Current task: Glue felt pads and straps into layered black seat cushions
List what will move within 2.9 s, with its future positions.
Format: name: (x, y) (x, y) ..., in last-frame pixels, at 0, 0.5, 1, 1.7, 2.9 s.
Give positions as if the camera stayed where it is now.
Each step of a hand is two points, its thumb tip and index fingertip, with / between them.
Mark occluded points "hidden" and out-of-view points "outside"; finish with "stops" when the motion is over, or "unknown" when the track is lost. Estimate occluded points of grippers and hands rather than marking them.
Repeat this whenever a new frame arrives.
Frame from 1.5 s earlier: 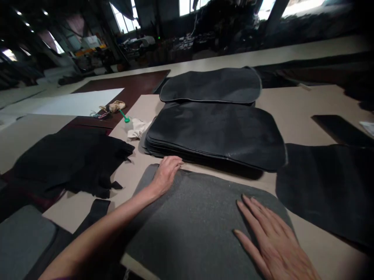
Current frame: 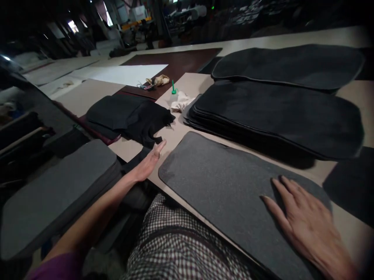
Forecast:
left hand: (160, 154)/(167, 142) (185, 183)/(189, 162) (225, 175)/(238, 162) (220, 164)/(227, 147) (233, 199)/(238, 176)
right hand: (268, 203)/(274, 179) (270, 199)/(277, 180) (270, 199)/(277, 180) (276, 203)/(288, 184) (361, 237)/(373, 207)

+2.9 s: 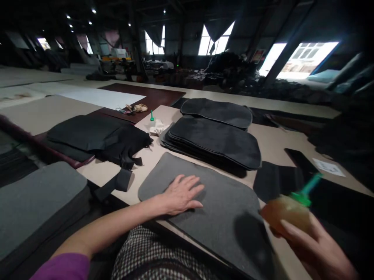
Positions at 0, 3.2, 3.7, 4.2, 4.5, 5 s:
amber glue bottle with green nozzle: (286, 214) (224, 188) (177, 173) (173, 172) (174, 166) (180, 158)
left hand: (203, 207)/(204, 187) (187, 194)/(184, 174) (190, 204)/(189, 180) (190, 205)/(187, 182) (188, 203)/(187, 181) (189, 201)/(189, 179)
right hand: (268, 216)/(269, 195) (225, 181)/(225, 176) (172, 178)/(178, 163) (170, 177)/(171, 162) (172, 170)/(174, 156) (174, 161)/(181, 151)

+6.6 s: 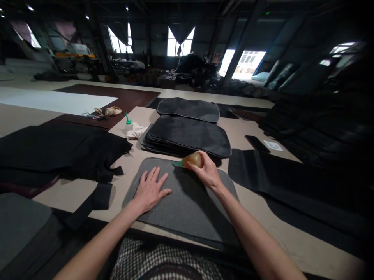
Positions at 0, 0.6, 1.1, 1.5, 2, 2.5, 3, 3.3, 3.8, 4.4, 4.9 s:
amber glue bottle with green nozzle: (192, 161) (229, 170) (263, 180) (279, 204) (315, 272) (226, 230) (158, 198) (152, 193) (154, 205) (196, 221) (228, 232)
left hand: (170, 189)/(167, 174) (169, 189)/(167, 174) (167, 189)/(167, 174) (167, 189)/(166, 174) (166, 189)/(166, 174) (158, 177)/(160, 169) (137, 184)/(144, 181) (137, 181)/(144, 175) (139, 193)/(144, 179) (140, 198)/(144, 188) (141, 198)/(144, 187)
right hand: (189, 162)/(195, 153) (226, 170)/(232, 162) (260, 179)/(268, 173) (278, 203)/(286, 197) (320, 275)/(328, 262) unknown

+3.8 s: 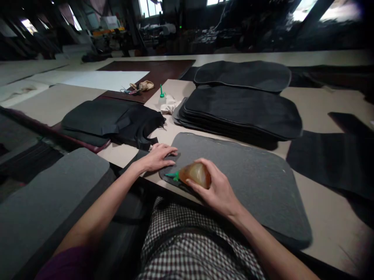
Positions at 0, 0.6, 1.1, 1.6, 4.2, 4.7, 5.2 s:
amber glue bottle with green nozzle: (194, 175) (245, 199) (288, 220) (349, 251) hidden hidden (326, 187)
white cloth rag: (169, 105) (169, 105) (169, 105) (169, 105) (169, 105) (168, 96) (195, 124)
left hand: (175, 163)/(180, 151) (176, 168)/(179, 160) (176, 167)/(179, 159) (175, 167)/(178, 159) (172, 107)/(174, 106) (173, 96)/(168, 96) (188, 118)/(193, 108)
right hand: (189, 180)/(194, 163) (240, 205)/(243, 183) (291, 226)/(294, 205) (351, 254)/(351, 231) unknown

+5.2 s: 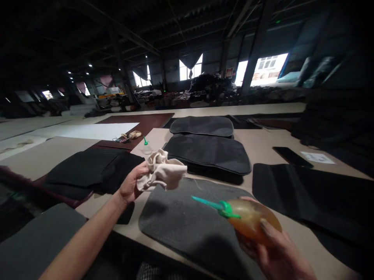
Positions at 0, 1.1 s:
amber glue bottle with green nozzle: (252, 219) (231, 234)
white cloth rag: (162, 172) (179, 221)
left hand: (151, 170)/(157, 161) (167, 207)/(174, 190)
right hand: (260, 219)/(247, 200) (236, 232)/(232, 213)

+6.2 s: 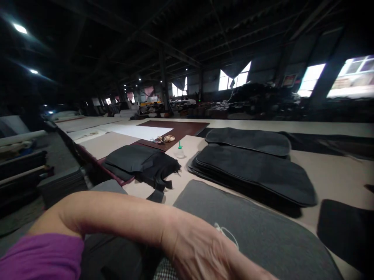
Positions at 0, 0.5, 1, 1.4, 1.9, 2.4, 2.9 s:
amber glue bottle with green nozzle: hidden (268, 274) outside outside outside outside outside
white cloth rag: hidden outside (223, 216) (274, 231) (256, 248) (243, 220) hidden
left hand: outside (243, 239)/(219, 247) (214, 187)/(202, 196) (246, 220)/(251, 222) (228, 209)/(239, 263) (251, 259)/(253, 262) unknown

